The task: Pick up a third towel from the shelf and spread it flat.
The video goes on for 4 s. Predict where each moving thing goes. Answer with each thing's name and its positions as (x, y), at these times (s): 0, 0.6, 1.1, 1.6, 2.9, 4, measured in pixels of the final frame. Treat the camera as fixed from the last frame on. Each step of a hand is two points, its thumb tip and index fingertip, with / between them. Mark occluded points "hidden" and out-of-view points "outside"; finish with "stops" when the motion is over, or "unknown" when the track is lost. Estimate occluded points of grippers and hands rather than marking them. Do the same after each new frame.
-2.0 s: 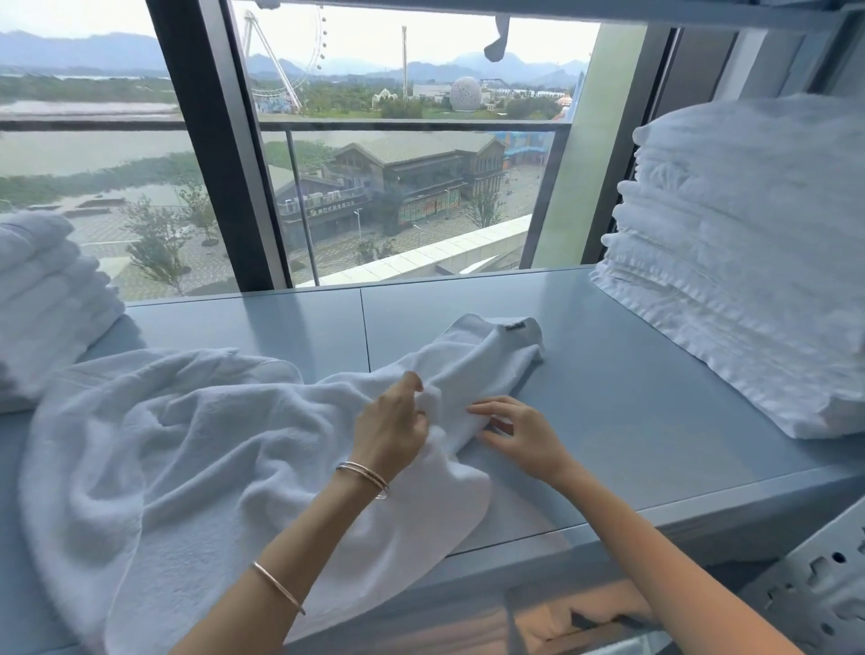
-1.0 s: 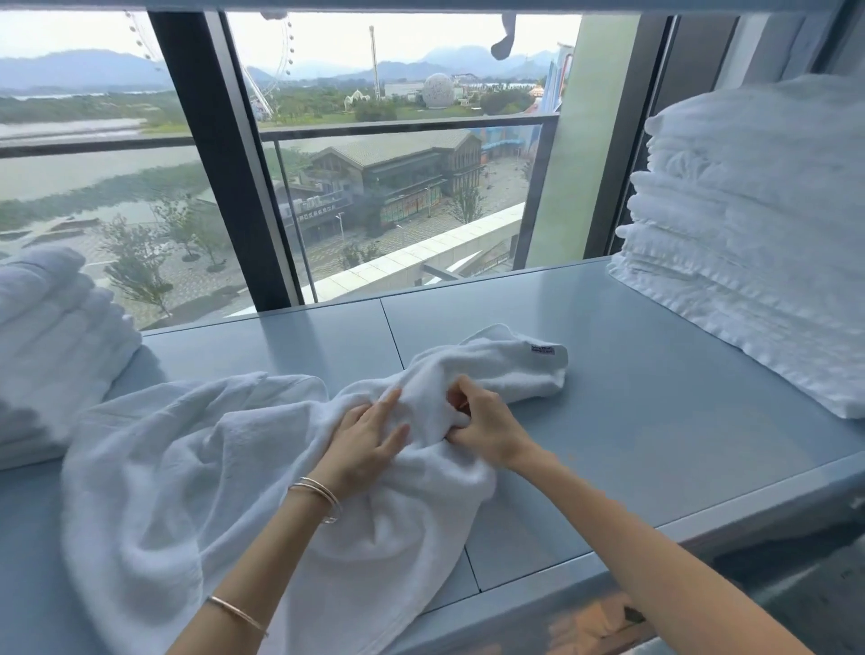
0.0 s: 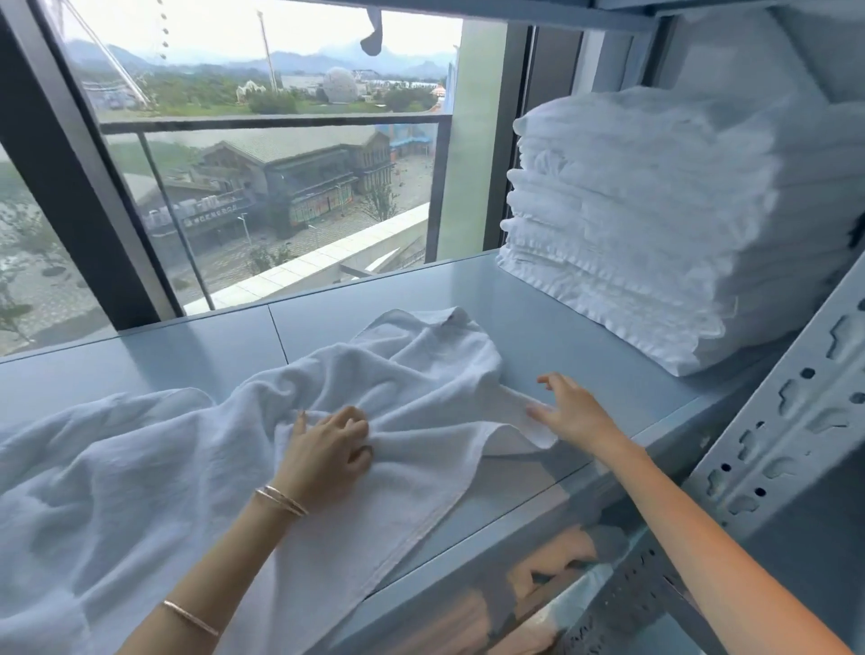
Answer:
white towel: (236, 486) (315, 482) (355, 484) (384, 437) (318, 450) (263, 495)
left hand: (367, 452)/(359, 453) (446, 473)/(454, 446) (256, 480)/(250, 437) (173, 515)/(179, 478) (2, 562)/(30, 519) (90, 528)/(107, 498)
right hand: (527, 407)/(539, 383) (628, 380)/(610, 347) (452, 392)/(441, 373) (258, 468)/(244, 438) (147, 496)/(142, 462) (200, 506)/(195, 493)

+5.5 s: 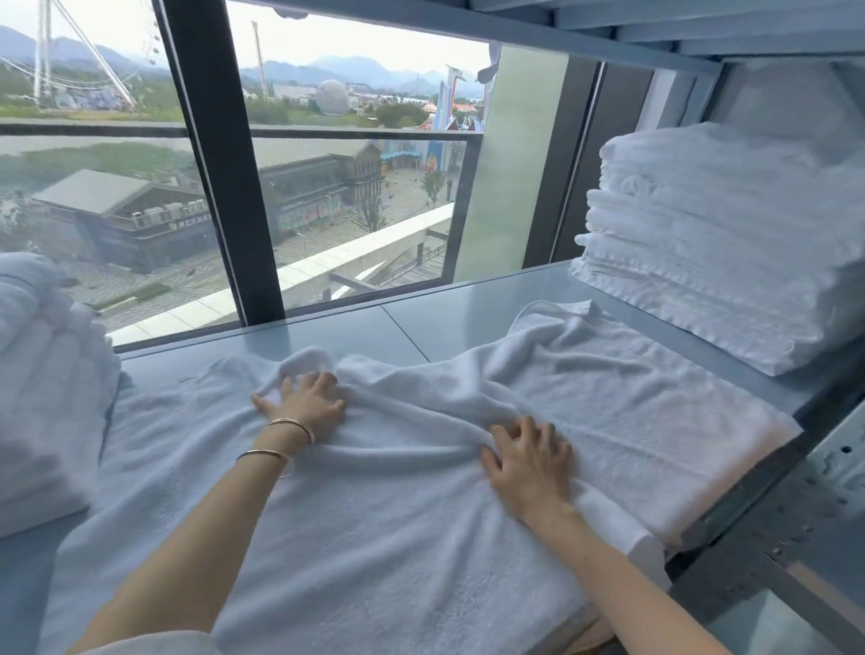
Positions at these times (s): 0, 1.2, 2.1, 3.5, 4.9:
white towel: (419, 466) (432, 464) (440, 460) (465, 444) (472, 408)
left hand: (343, 398)/(337, 381) (426, 369)/(407, 358) (467, 376)/(469, 348) (494, 362)/(477, 340) (441, 412)/(441, 379)
right hand: (484, 446)/(494, 441) (502, 452)/(515, 426) (504, 451)/(522, 448) (500, 465)/(512, 458) (523, 388)/(531, 368)

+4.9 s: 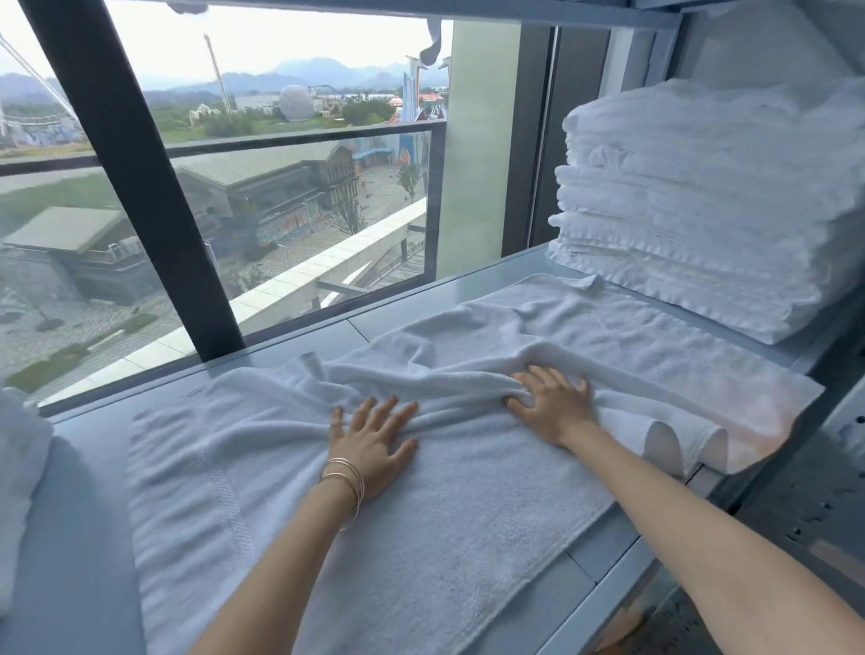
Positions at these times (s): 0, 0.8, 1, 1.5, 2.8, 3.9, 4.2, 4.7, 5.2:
white towel: (453, 425) (460, 417) (458, 421) (483, 416) (475, 456) (420, 463) (372, 473) (370, 512) (443, 479)
left hand: (414, 439)/(415, 397) (423, 426)/(422, 390) (420, 426)/(418, 389) (468, 407)/(466, 379) (398, 413)/(385, 376) (346, 467)/(358, 439) (326, 492)/(316, 467) (315, 606)/(343, 534) (377, 529)/(389, 495)
right hand: (506, 395)/(514, 371) (510, 385)/(519, 359) (517, 372)/(513, 363) (703, 373)/(689, 353) (477, 298)/(447, 282) (498, 476)/(488, 492) (486, 443)/(467, 454) (509, 445)/(494, 447) (527, 500)/(519, 498)

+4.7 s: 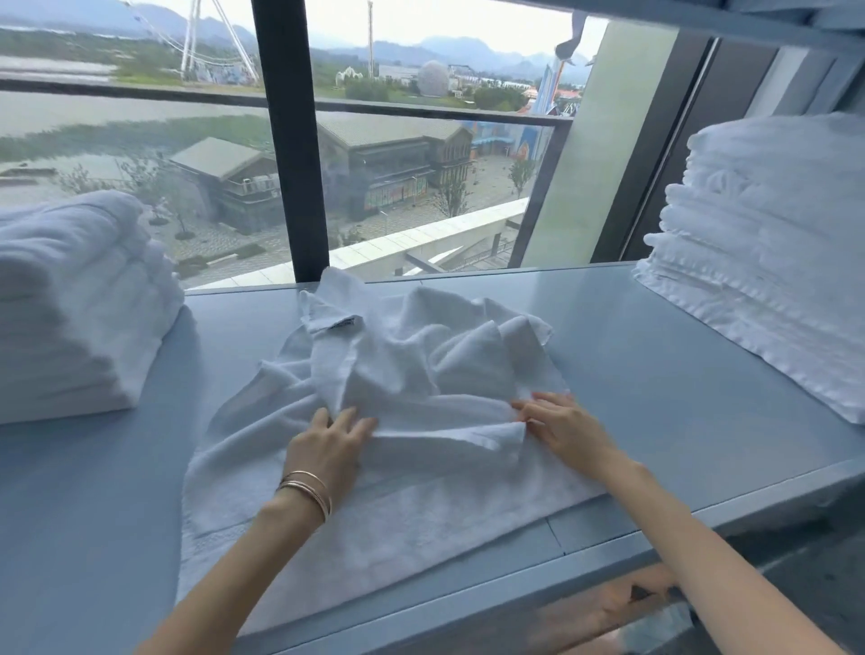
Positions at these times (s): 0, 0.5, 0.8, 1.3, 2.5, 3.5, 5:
white towel: (392, 432) (459, 427) (504, 431) (485, 429) (507, 454) (540, 445) (582, 426)
left hand: (330, 486)/(366, 441) (393, 450)/(411, 425) (429, 279)/(415, 277) (482, 502)/(483, 490) (518, 546)/(521, 541) (397, 567)/(407, 575) (435, 514)/(400, 467)
right hand: (527, 421)/(513, 420) (527, 467)/(520, 464) (616, 312)/(612, 300) (655, 489)/(652, 484) (716, 499)/(712, 506) (513, 572)/(478, 525) (574, 531)/(506, 477)

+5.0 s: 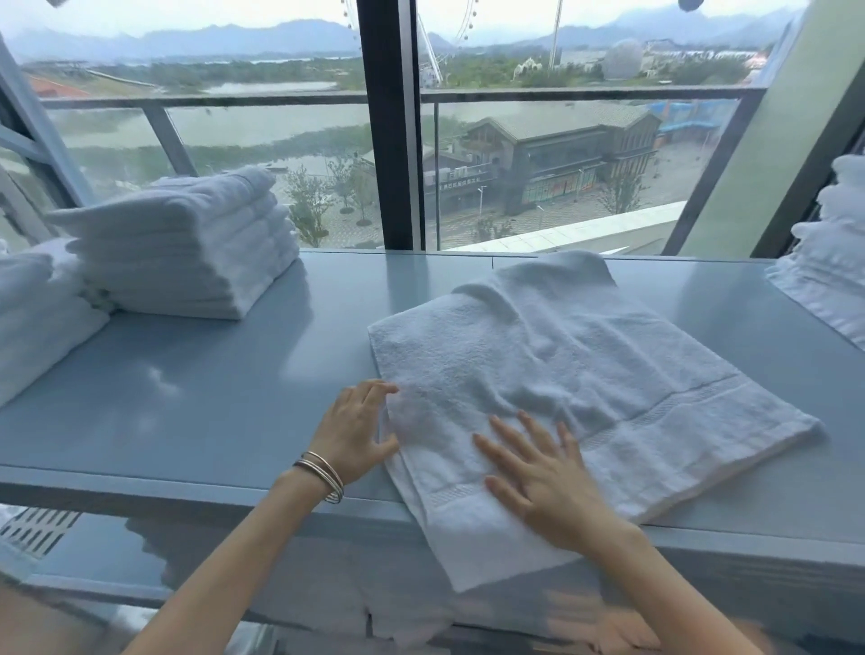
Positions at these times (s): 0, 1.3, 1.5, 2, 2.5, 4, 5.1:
white towel: (561, 398) (621, 392) (610, 387) (586, 379) (521, 366) (500, 344) (393, 343)
left hand: (395, 435)/(391, 397) (465, 357)/(454, 353) (453, 325)/(452, 336) (464, 364)/(490, 326) (342, 345)/(365, 326) (390, 374)/(433, 350) (304, 423)/(333, 408)
right hand: (496, 478)/(472, 426) (554, 414)/(547, 400) (540, 415)/(532, 397) (515, 418)/(518, 394) (504, 418)/(505, 393) (519, 429)/(522, 409) (527, 472)/(490, 435)

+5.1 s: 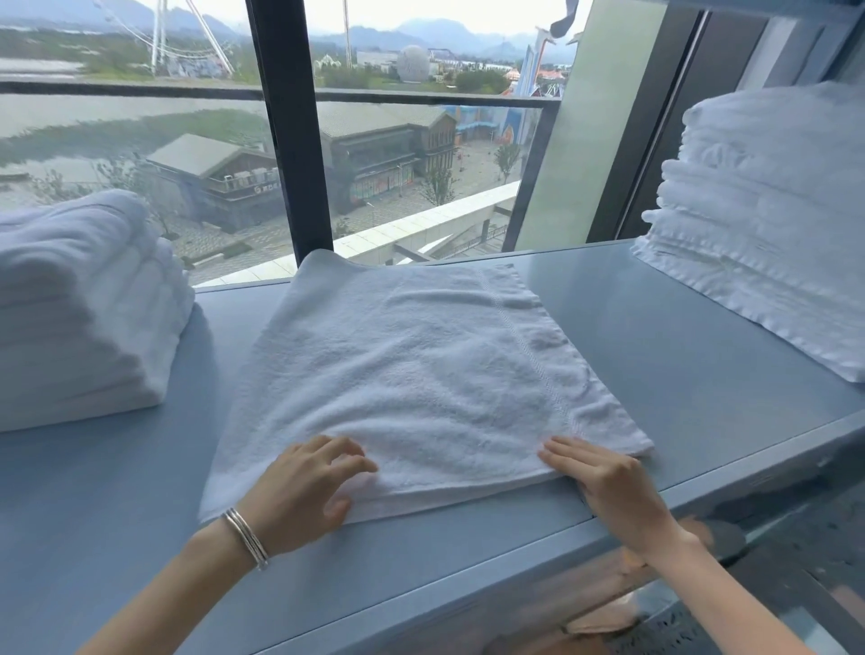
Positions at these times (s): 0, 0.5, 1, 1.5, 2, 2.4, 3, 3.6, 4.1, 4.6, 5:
white towel: (412, 385) (412, 390) (413, 393) (440, 407) (468, 409) (499, 409) (525, 376) (521, 386) (519, 387) (511, 393) (487, 406)
left hand: (345, 512)/(374, 480) (295, 523)/(360, 481) (330, 527)/(335, 526) (291, 585)/(310, 560) (340, 390)/(348, 372) (413, 469)/(413, 470) (353, 416)/(342, 367) (346, 435)/(317, 375) (338, 422)/(366, 402) (435, 477)/(457, 435) (351, 455)/(376, 429)
right hand: (579, 472)/(542, 450) (591, 464)/(548, 450) (423, 514)/(408, 485) (424, 497)/(439, 533) (442, 493)/(434, 446) (481, 425)/(478, 395) (451, 434)/(448, 414) (482, 442)/(459, 413) (485, 442)/(487, 409) (584, 424)/(583, 404) (528, 394)/(528, 367)

